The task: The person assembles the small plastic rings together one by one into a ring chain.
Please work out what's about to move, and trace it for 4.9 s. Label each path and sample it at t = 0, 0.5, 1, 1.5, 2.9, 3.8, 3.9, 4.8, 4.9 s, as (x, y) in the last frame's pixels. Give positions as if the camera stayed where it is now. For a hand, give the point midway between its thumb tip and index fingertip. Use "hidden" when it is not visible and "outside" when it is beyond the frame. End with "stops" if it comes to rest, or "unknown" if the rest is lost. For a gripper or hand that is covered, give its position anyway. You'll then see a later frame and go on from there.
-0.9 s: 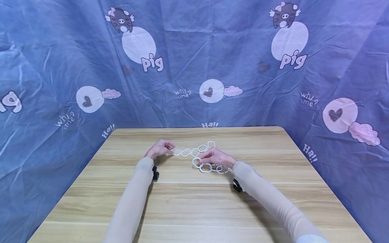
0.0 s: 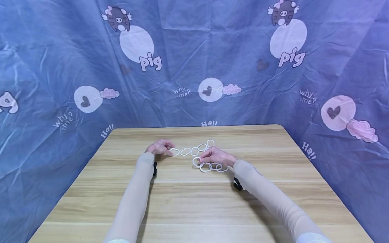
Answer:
white plastic ring: (174, 152) (172, 154) (174, 156) (185, 161) (192, 168) (193, 166) (193, 166) (184, 165) (184, 165)
left hand: (176, 153) (175, 153) (178, 155) (187, 160) (195, 166) (196, 166) (195, 166) (186, 164) (185, 164)

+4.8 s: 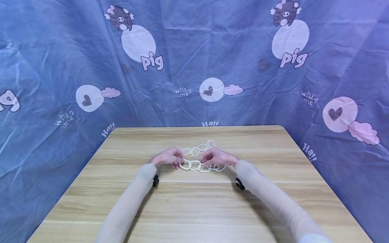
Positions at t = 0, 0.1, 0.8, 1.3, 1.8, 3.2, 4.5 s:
white plastic ring chain: (204, 167) (204, 167) (205, 168) (213, 165) (218, 164) (214, 165) (215, 166)
white plastic ring: (185, 165) (185, 165) (187, 166) (193, 166) (199, 165) stops
left hand: (187, 164) (186, 164) (187, 165) (193, 166) (198, 166) (200, 164) (187, 153)
right hand: (206, 165) (209, 165) (227, 166) (236, 164) (241, 162) (203, 164) (203, 164)

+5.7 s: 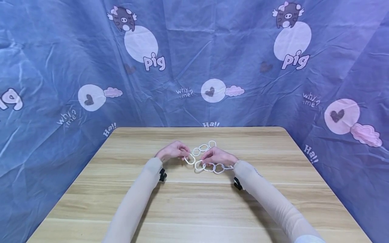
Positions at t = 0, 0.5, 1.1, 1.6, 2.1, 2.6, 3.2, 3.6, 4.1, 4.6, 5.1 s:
white plastic ring: (190, 159) (194, 164) (196, 163) (196, 164) (195, 166) (190, 167) (193, 161) (195, 161) (195, 162) (194, 162) (191, 164)
left hand: (193, 157) (199, 162) (199, 162) (199, 164) (200, 164) (194, 164) (194, 162) (195, 163) (195, 163) (194, 165) (192, 166)

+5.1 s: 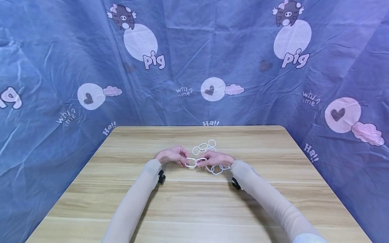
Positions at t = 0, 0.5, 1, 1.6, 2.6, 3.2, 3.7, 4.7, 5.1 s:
white plastic ring: (196, 151) (196, 151) (196, 151) (196, 150) (193, 154) (193, 156) (191, 157) (189, 153) (188, 155)
left hand: (191, 164) (191, 166) (195, 162) (197, 156) (194, 156) (195, 158) (193, 159) (190, 153) (191, 153)

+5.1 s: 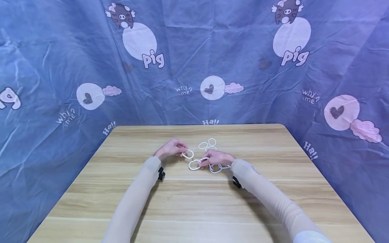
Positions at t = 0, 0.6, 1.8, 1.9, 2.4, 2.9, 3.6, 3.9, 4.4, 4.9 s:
white plastic ring chain: (211, 167) (211, 167) (211, 167) (211, 167) (210, 166) (209, 164) (210, 164) (213, 163) (221, 161) (229, 160)
white plastic ring: (204, 161) (203, 160) (204, 160) (204, 160) (204, 161) (203, 163) (202, 163) (203, 163) (212, 161) (220, 160)
white plastic ring: (195, 165) (195, 163) (195, 164) (195, 164) (195, 162) (192, 163) (192, 163) (193, 162) (202, 161) (210, 159)
white plastic ring: (188, 154) (189, 159) (189, 164) (188, 164) (185, 162) (182, 162) (183, 162) (184, 162) (192, 162) (200, 160)
left hand: (191, 152) (194, 157) (195, 162) (193, 162) (188, 161) (186, 160) (186, 160) (187, 160) (193, 161) (200, 160)
right hand: (203, 168) (202, 166) (202, 167) (202, 167) (203, 166) (218, 161) (239, 164) (246, 162) (255, 158) (262, 157)

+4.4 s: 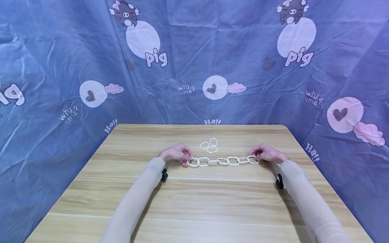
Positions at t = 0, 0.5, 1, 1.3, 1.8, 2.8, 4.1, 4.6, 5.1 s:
white plastic ring chain: (223, 161) (231, 160) stops
white plastic ring: (213, 161) (221, 160) stops
white plastic ring: (203, 161) (212, 160) (214, 159) stops
white plastic ring: (193, 162) (201, 160) (204, 160) stops
white plastic ring: (205, 145) (205, 145) (205, 145) (205, 145) (205, 145) (205, 145) (205, 145) (199, 152) (198, 154)
left hand: (195, 161) (202, 160) (203, 160) (204, 159) (205, 160) (204, 159) (205, 149) (200, 156) (199, 156)
right hand: (257, 159) (264, 158) (264, 156) (258, 153) (235, 154) (211, 160) stops

